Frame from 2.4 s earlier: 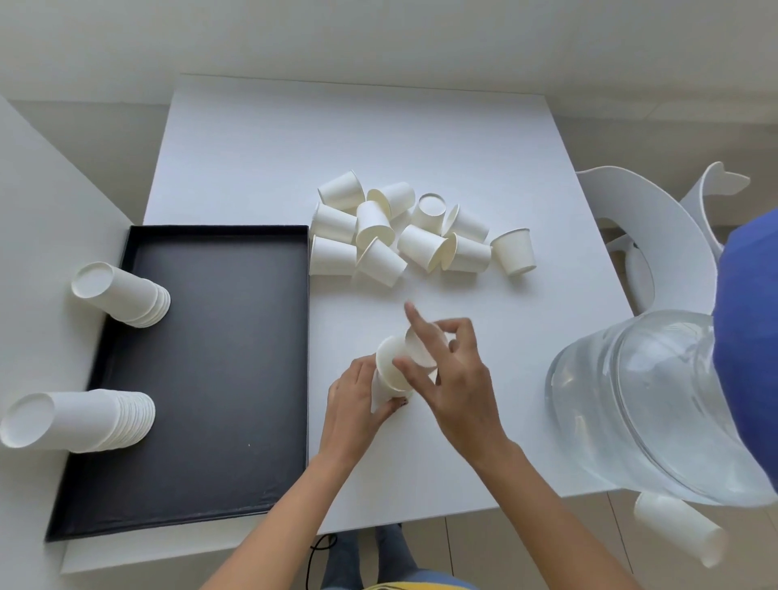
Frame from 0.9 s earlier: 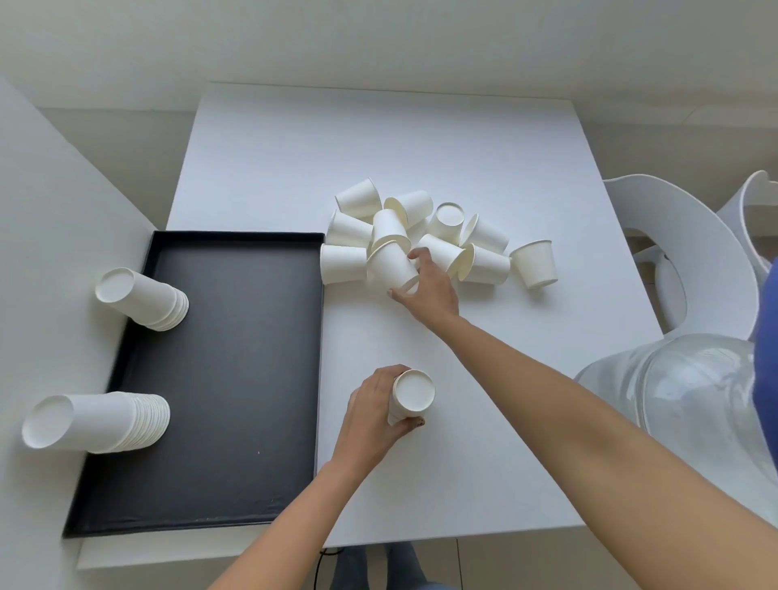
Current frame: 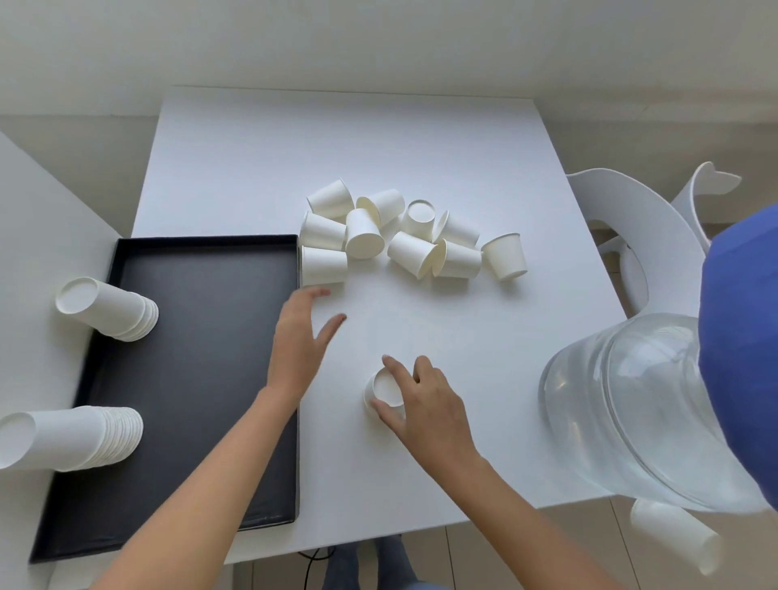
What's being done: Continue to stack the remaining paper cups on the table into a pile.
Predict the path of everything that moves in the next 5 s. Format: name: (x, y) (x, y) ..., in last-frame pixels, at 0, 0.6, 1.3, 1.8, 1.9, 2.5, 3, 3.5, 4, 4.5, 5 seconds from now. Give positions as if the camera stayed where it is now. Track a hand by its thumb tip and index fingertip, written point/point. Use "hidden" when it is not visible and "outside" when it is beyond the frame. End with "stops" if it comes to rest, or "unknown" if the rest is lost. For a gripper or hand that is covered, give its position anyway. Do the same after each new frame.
stack of white paper cups: (384, 395) (401, 384) (400, 384) (405, 383) (405, 381) (405, 377) (405, 379) (406, 379) (408, 379) (397, 380) (399, 380)
white paper cup: (388, 389) (404, 377) hidden hidden hidden hidden hidden hidden hidden hidden hidden
white paper cup: (323, 266) (336, 287) (406, 363) (408, 376) (408, 375) (407, 373) (407, 374) (407, 375) (407, 375) (398, 374) hidden
white paper cup: (504, 257) (504, 257) (504, 257) (504, 257) (504, 257) (505, 251) (500, 259) (497, 244) (497, 274) (455, 365) (400, 370)
left hand: (342, 315)/(327, 294) (331, 304)/(333, 269) (433, 383)/(402, 332) (423, 395)/(422, 351) (422, 394)/(419, 351) (420, 393)/(414, 348) (420, 394)/(413, 348) (421, 394)/(413, 348) (419, 395)/(414, 348) (405, 408)/(382, 344) (365, 415)/(352, 360)
right hand: (374, 393)/(387, 351) (391, 381)/(406, 338) (465, 374)/(481, 351) (495, 315)/(500, 292) (500, 292)/(501, 268) (498, 290)/(496, 250) (507, 308)/(518, 273) (497, 254)/(515, 213) (482, 282)/(512, 249) (438, 373)/(462, 339) (390, 388)/(398, 334)

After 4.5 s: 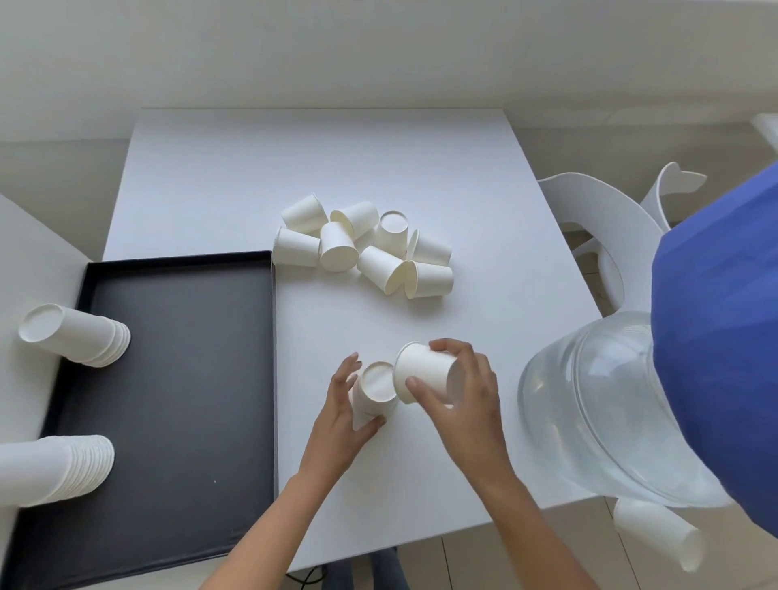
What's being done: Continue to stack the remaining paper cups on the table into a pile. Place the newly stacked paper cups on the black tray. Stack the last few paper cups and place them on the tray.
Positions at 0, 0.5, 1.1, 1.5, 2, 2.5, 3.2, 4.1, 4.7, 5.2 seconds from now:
stack of white paper cups: (373, 392) (374, 389) (383, 383) (375, 389) (271, 373) (106, 379) (50, 407) (61, 408) stops
white paper cup: (427, 373) (376, 381) hidden hidden hidden hidden hidden hidden hidden hidden
white paper cup: (429, 280) (429, 280) (429, 280) (429, 280) (429, 280) (429, 280) (429, 280) (425, 279) (406, 311) (370, 356)
left hand: (384, 419)/(358, 356) (346, 428)/(329, 373) (348, 434)/(328, 390) (332, 409)/(339, 385) (213, 437)/(217, 411) (7, 542)/(22, 520) (40, 531)/(49, 515) (282, 378)/(291, 369) (321, 362)/(328, 355) (328, 346)/(323, 332)
right hand: (410, 382)/(432, 347) (367, 400)/(372, 346) (358, 401)/(393, 360) (351, 408)/(391, 365) (252, 402)/(275, 341) (93, 412)/(100, 345) (100, 416)/(87, 369) (436, 305)/(443, 265) (416, 331)/(425, 298) (360, 359)/(376, 330)

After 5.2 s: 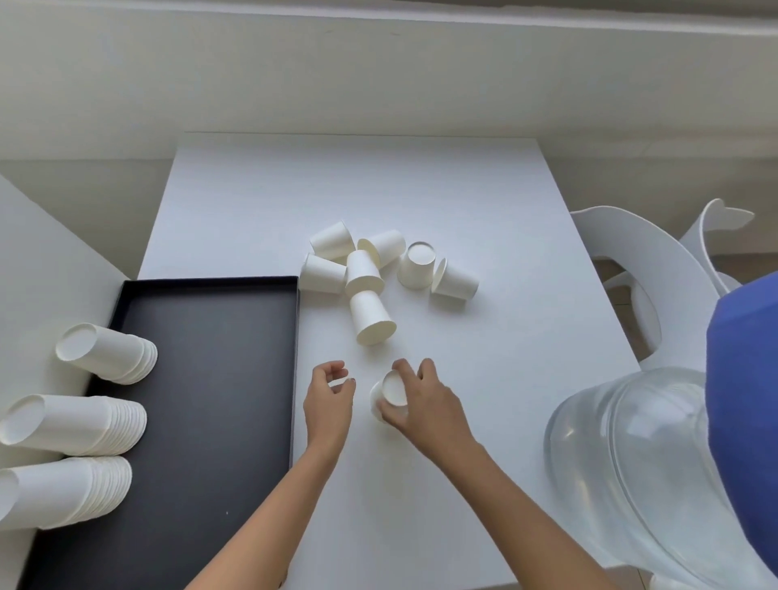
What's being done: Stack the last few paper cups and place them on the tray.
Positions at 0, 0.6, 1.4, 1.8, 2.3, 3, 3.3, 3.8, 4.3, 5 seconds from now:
white paper cup: (372, 317) (368, 303) (400, 367) (393, 399) hidden hidden hidden hidden hidden hidden
white paper cup: (322, 275) (333, 275) (342, 301) (350, 344) (394, 387) (399, 402) (399, 404) hidden hidden hidden
white paper cup: (455, 281) (455, 281) (455, 281) (455, 281) (455, 281) (446, 282) (443, 300) (403, 388) (395, 395) (389, 377)
white paper cup: (417, 264) (417, 264) (417, 264) (417, 264) (417, 264) (417, 264) (417, 264) (417, 264) (417, 264) (430, 299)
stack of white paper cups: hidden hidden hidden (392, 406) (391, 402) (396, 409) (395, 410) (386, 413) (392, 404) (386, 384)
left hand: (347, 379)/(343, 364) (332, 304)/(329, 261) (354, 317)/(327, 285) (375, 355)/(337, 326) (404, 412)/(386, 369) (406, 423)/(391, 378) (408, 422)/(393, 377) (412, 426)/(374, 371) (409, 409)/(387, 375) (402, 400)/(378, 359)
right hand: (379, 397)/(397, 366) (360, 315)/(388, 296) (382, 387)/(411, 338) (383, 419)/(396, 372) (458, 415)/(450, 367) (461, 304)/(464, 267) (438, 319)/(465, 304) (394, 393)/(413, 361) (403, 328)/(417, 320) (428, 292)/(439, 270)

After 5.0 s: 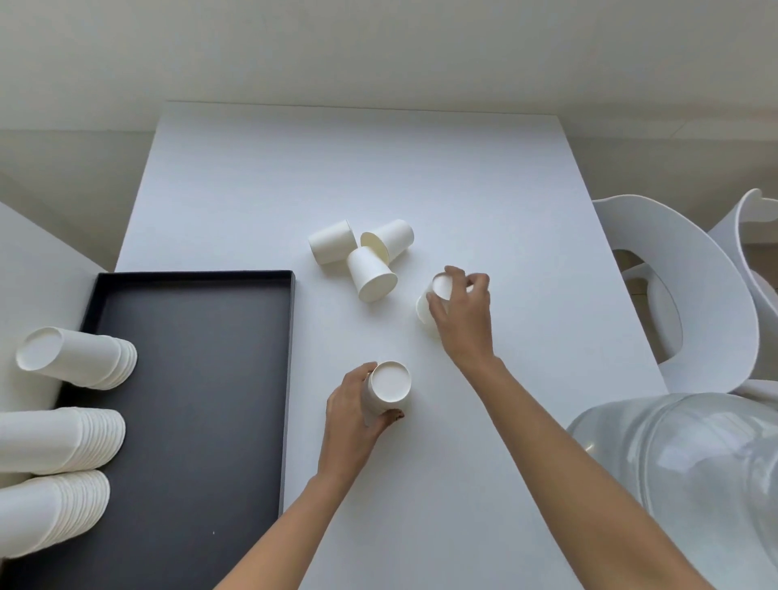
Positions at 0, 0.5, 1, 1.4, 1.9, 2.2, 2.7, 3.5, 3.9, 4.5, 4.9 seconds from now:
white paper cup: (436, 299) (388, 385) (394, 388) (394, 388) (394, 388) (394, 388) (394, 388) hidden hidden hidden hidden
white paper cup: (372, 274) (372, 274) (372, 274) (366, 275) (417, 294) (477, 310) (421, 348) (392, 402) hidden hidden hidden
white paper cup: (332, 242) (332, 242) (332, 242) (336, 243) (334, 243) (315, 249) (293, 315) (312, 376) (390, 403) (393, 393) (388, 381)
stack of white paper cups: (385, 392) (385, 392) (391, 392) (391, 392) (391, 392) (391, 392) (391, 392) (389, 404) (391, 412) (391, 391) (388, 385)
left hand: (402, 412)/(377, 366) (335, 390)/(349, 368) (322, 283)/(304, 260) (341, 259)/(317, 218) (333, 265)/(308, 239) (320, 271)/(287, 248) (287, 330)/(271, 313) (296, 375)/(274, 332) (397, 410)/(403, 359) (406, 407)/(416, 371) (400, 406)/(414, 365)
right hand: (435, 292)/(447, 268) (381, 396)/(394, 352) (377, 290)/(403, 262) (362, 297)/(392, 275) (406, 305)/(437, 300) (466, 319)/(474, 318) (420, 369)/(459, 345) (385, 409)/(392, 364) (415, 425)/(450, 373) (432, 350)/(443, 321) (410, 269)/(394, 227)

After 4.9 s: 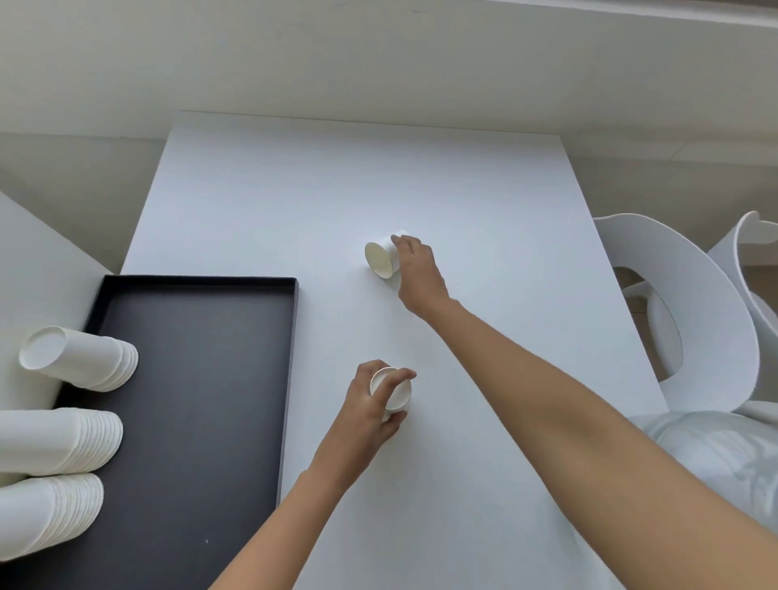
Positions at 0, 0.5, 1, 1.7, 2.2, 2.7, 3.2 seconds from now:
white paper cup: (387, 255) (393, 283) (440, 330) (387, 401) hidden hidden hidden
stack of white paper cups: (389, 394) (389, 395) (387, 398) (383, 408) (391, 399) (321, 381) (87, 326)
left hand: (401, 415)/(416, 374) (401, 412)/(415, 371) (396, 420)/(374, 362) (333, 459)/(325, 421) (293, 483)/(288, 448) (199, 515)/(195, 489) (142, 526)/(137, 501)
right hand: (413, 279)/(399, 237) (409, 297)/(395, 262) (431, 340)/(462, 322) (375, 406)/(372, 351) (364, 428)/(405, 375) (280, 420)/(326, 365) (62, 384)/(78, 311)

